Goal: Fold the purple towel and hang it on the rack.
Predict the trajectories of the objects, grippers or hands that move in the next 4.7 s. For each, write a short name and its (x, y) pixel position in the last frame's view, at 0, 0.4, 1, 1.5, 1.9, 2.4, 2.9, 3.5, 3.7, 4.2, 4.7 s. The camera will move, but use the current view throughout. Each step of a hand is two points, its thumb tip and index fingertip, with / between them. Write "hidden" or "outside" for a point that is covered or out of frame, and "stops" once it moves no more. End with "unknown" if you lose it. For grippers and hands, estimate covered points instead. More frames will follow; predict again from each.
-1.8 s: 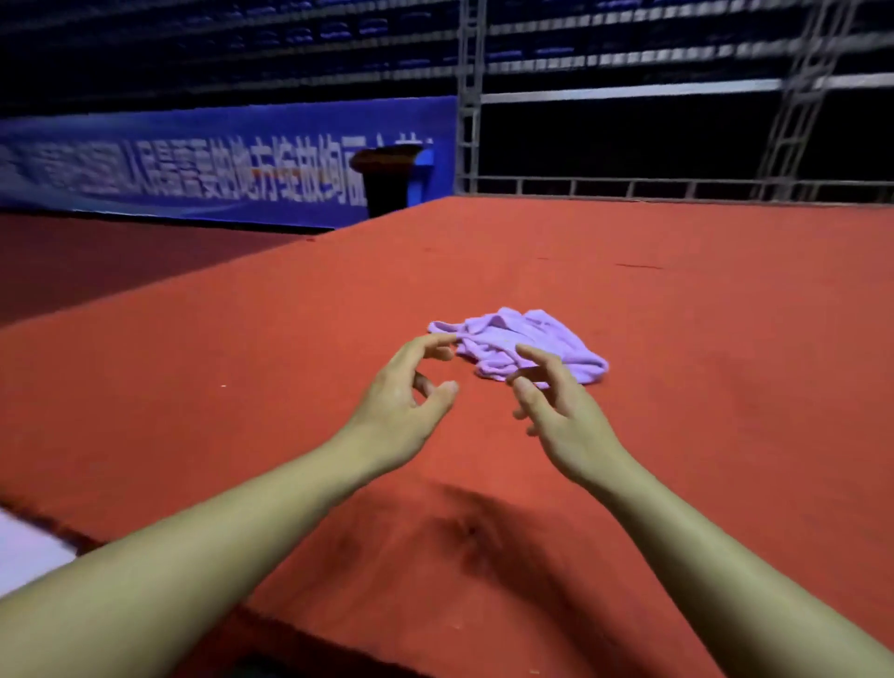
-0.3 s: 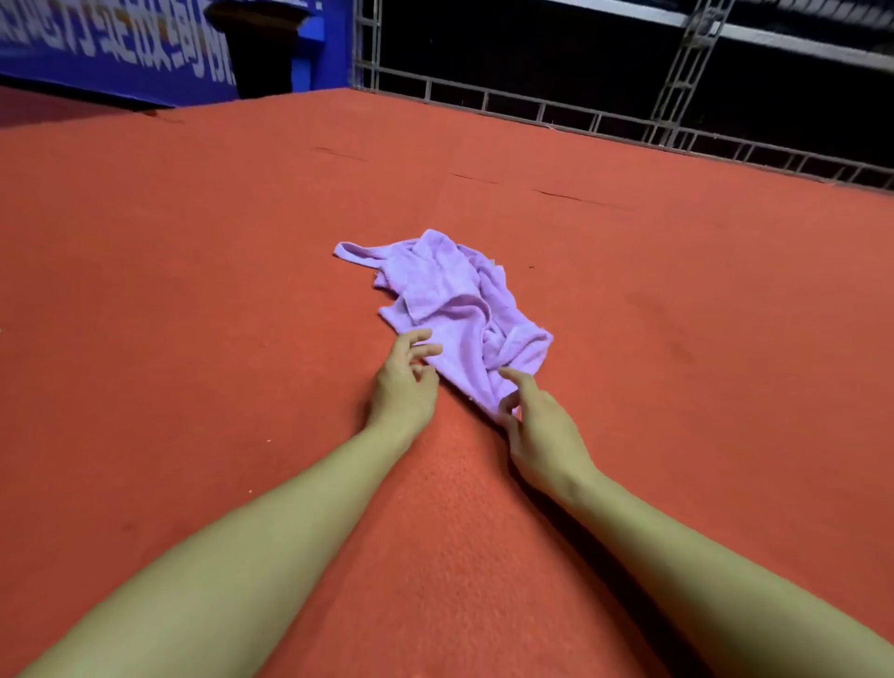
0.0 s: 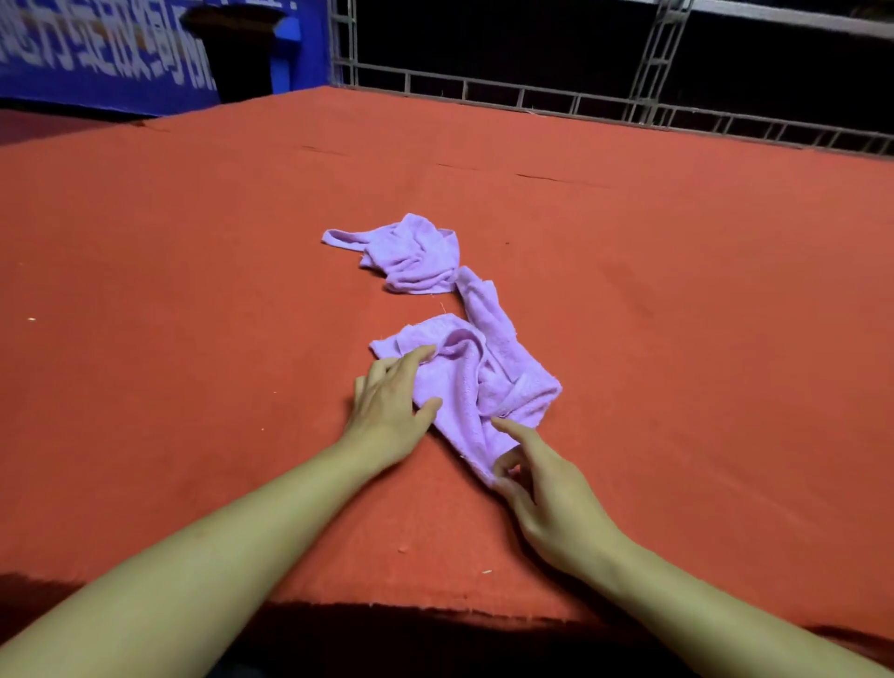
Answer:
purple towel: (478, 380) (494, 418) (493, 425) (452, 471) (445, 457) (421, 412) (383, 425) (396, 427) (389, 400) (440, 289) (485, 285)
left hand: (434, 397)/(429, 348) (455, 383)/(455, 331) (474, 344)/(488, 309) (474, 403)/(500, 359) (402, 345)/(412, 291) (290, 263)/(281, 208) (188, 314)/(174, 284) (237, 266)/(222, 228) (194, 226)/(178, 191) (196, 96)/(165, 48) (270, 104)/(266, 80)
right hand: (494, 482)/(482, 426) (493, 544)/(486, 473) (511, 462)/(540, 374) (470, 436)/(468, 371) (452, 438)/(447, 382) (500, 401)/(508, 411) (505, 422)/(503, 381) (509, 392)/(507, 373) (534, 420)/(554, 418) (689, 174)/(731, 175) (579, 182)/(584, 177)

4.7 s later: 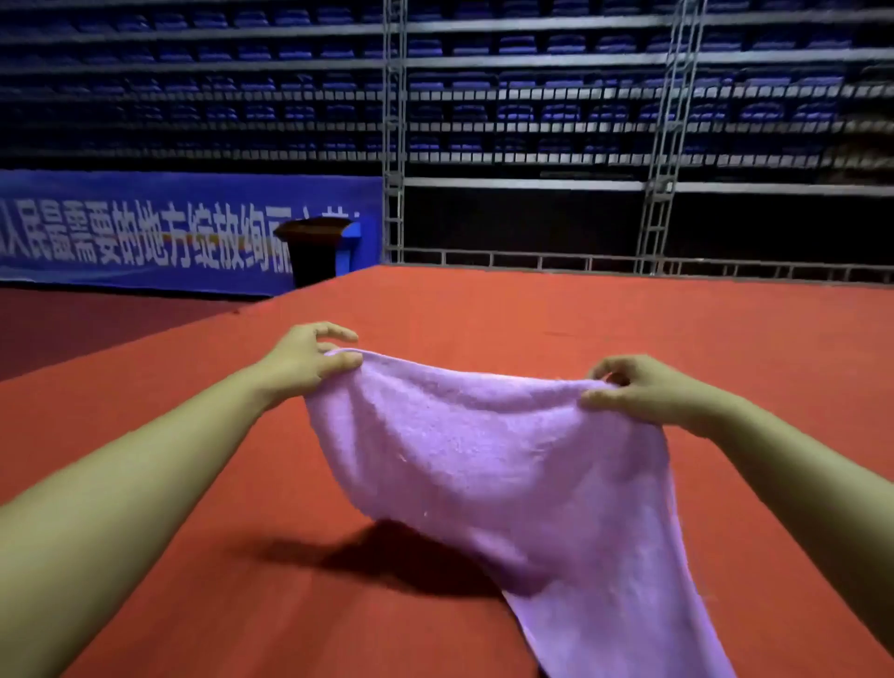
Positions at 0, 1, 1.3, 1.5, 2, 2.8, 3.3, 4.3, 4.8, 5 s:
purple towel: (517, 482) (491, 370) (444, 592) (439, 616) (461, 636) (570, 650) (543, 668) (584, 656) (608, 640) (612, 635)
left hand: (360, 359)/(358, 343) (307, 376)/(313, 357) (244, 652)/(269, 614) (243, 645)/(262, 621) (440, 561)/(454, 546) (629, 542)/(635, 530) (617, 548)/(614, 521) (651, 502)/(670, 480) (654, 501)/(682, 480) (660, 505)/(688, 484)
right hand: (582, 399)/(586, 393) (574, 391)/(583, 348) outside outside/(509, 672) (562, 604)/(561, 560) outside/(871, 665) outside/(805, 656) (691, 524)/(681, 513) (706, 547)/(677, 505) (716, 552)/(689, 491)

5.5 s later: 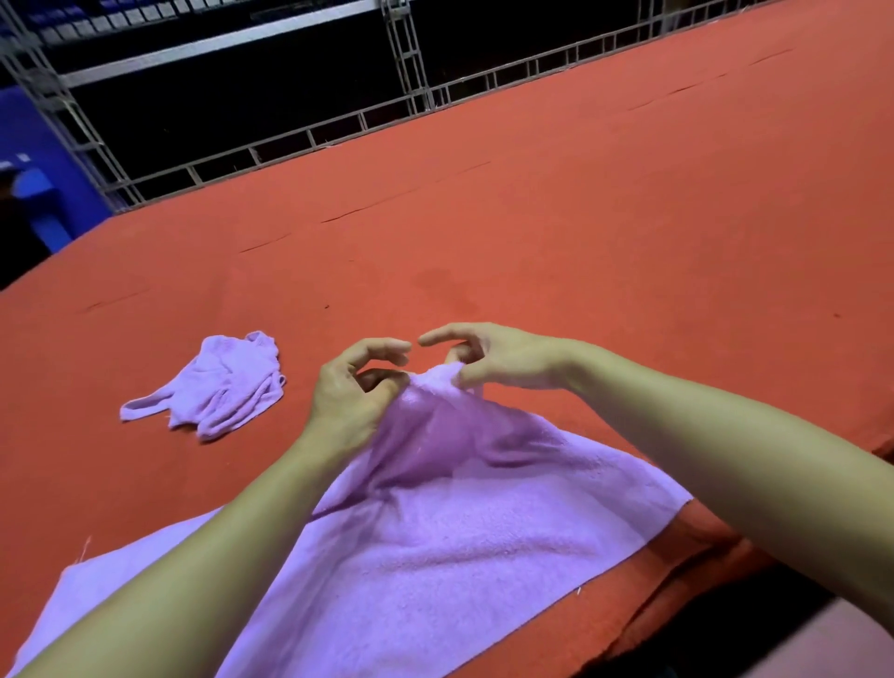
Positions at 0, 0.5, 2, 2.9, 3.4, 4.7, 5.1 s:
purple towel: (377, 552) (381, 522) (429, 534) (479, 497) (457, 499) (353, 579) (348, 630)
left hand: (396, 380)/(407, 351) (425, 361)/(432, 333) (504, 349)/(497, 332) (540, 298)/(541, 284) (501, 315)/(499, 301) outside (61, 635)/(71, 611)
right hand: (460, 386)/(422, 348) (520, 362)/(496, 328) (631, 485)/(627, 414) (708, 443)/(701, 375) (682, 433)/(669, 388) outside (249, 615)/(228, 600)

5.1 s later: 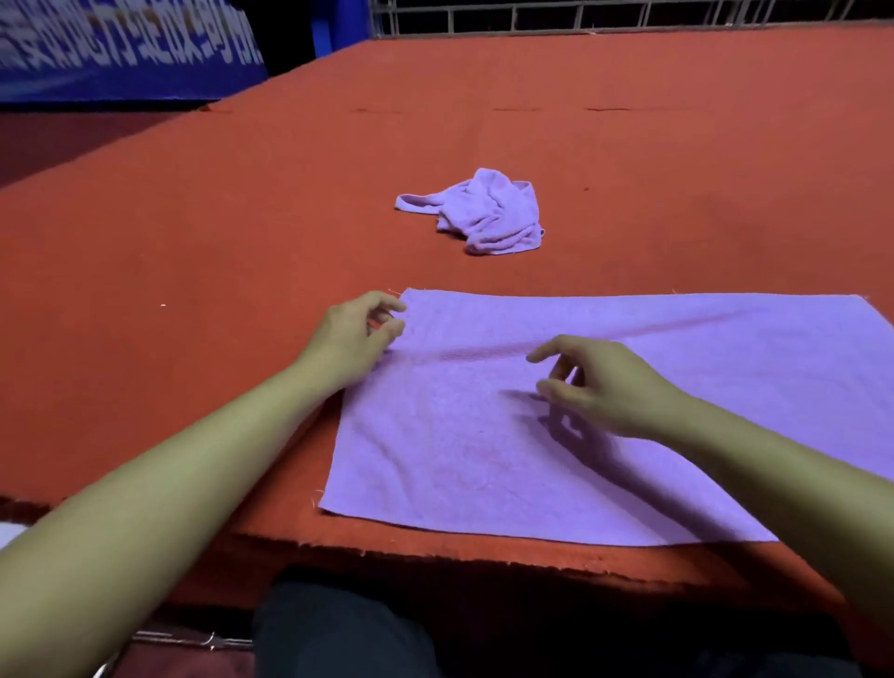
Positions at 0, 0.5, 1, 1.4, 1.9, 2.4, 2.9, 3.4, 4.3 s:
purple towel: (629, 440) (596, 422) (592, 412) (603, 417) (601, 409) (600, 419) (628, 440) (645, 453) (708, 453)
left hand: (395, 323)/(405, 311) (419, 288)/(424, 278) (396, 278)/(396, 268) (393, 281)/(392, 269) (379, 265)/(389, 250) (348, 333)/(354, 309) (326, 476)/(334, 456) (329, 463)/(329, 442) (393, 402)/(425, 394)
right hand: (541, 385)/(530, 365) (504, 299)/(498, 282) (493, 288)/(488, 267) (534, 286)/(528, 263) (508, 289)/(499, 258) (539, 339)/(519, 279) (549, 478)/(530, 404) (559, 522)/(528, 466) (612, 480)/(604, 414)

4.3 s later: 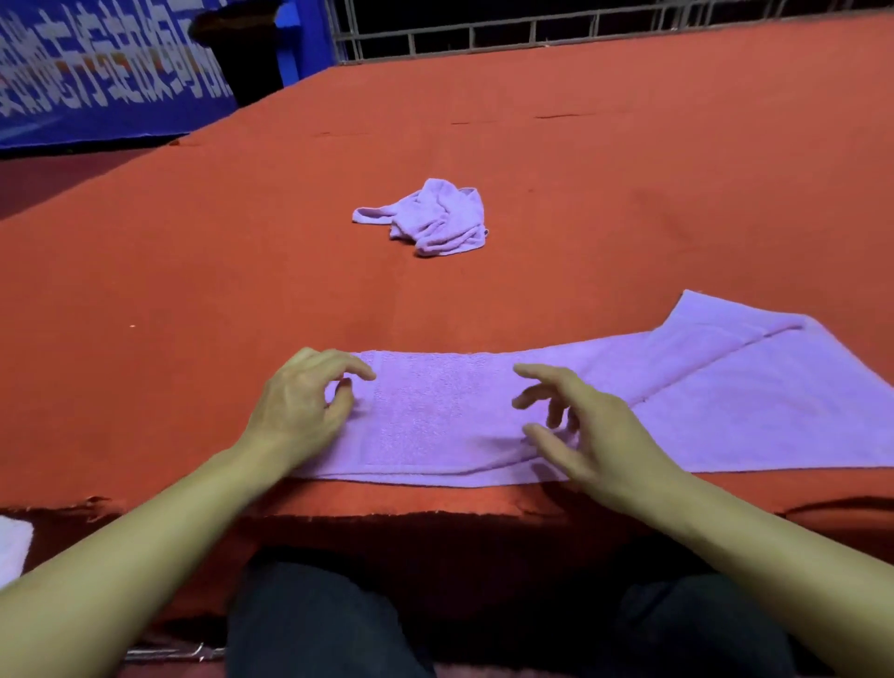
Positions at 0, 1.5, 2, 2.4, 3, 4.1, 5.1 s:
purple towel: (601, 398) (575, 399) (586, 394) (613, 436) (639, 433) (610, 435) (614, 403)
left hand: (341, 384)/(370, 376) (768, 409)/(776, 380) (804, 424)/(803, 412) (836, 319)/(832, 316) (865, 328)/(869, 319) (843, 304)/(839, 289) (601, 447)/(598, 437)
right hand: (529, 432)/(513, 374) outside outside outside outside outside (731, 438)/(712, 415)

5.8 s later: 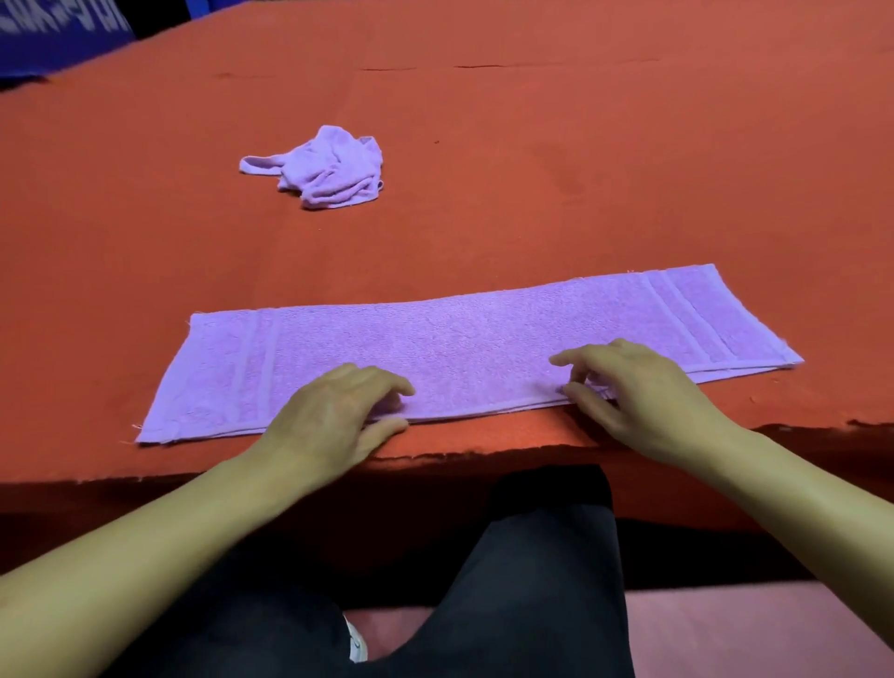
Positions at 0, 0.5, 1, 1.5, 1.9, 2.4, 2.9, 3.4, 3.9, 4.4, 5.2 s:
purple towel: (468, 354) (471, 347) (478, 347) (464, 344) (388, 351) (379, 358) (375, 360) (394, 347) (394, 348) (404, 344) (448, 352)
left hand: (404, 421)/(407, 393) (265, 427)/(273, 410) (213, 360)/(223, 346) (210, 316)/(210, 299) (157, 413)/(150, 384) (134, 442)/(133, 401) (122, 447)/(114, 390) (131, 441)/(130, 409) (145, 438)/(138, 409) (134, 438)/(125, 429) (149, 409)/(158, 393)
right hand: (567, 390)/(550, 364) (405, 434)/(387, 411) (367, 388)/(349, 372) (293, 310)/(281, 298) (161, 420)/(164, 401) (161, 421)/(145, 387) (156, 425)/(133, 355) (190, 320)/(175, 286) (205, 308)/(203, 289) (198, 315)/(195, 295) (269, 411)/(248, 392)

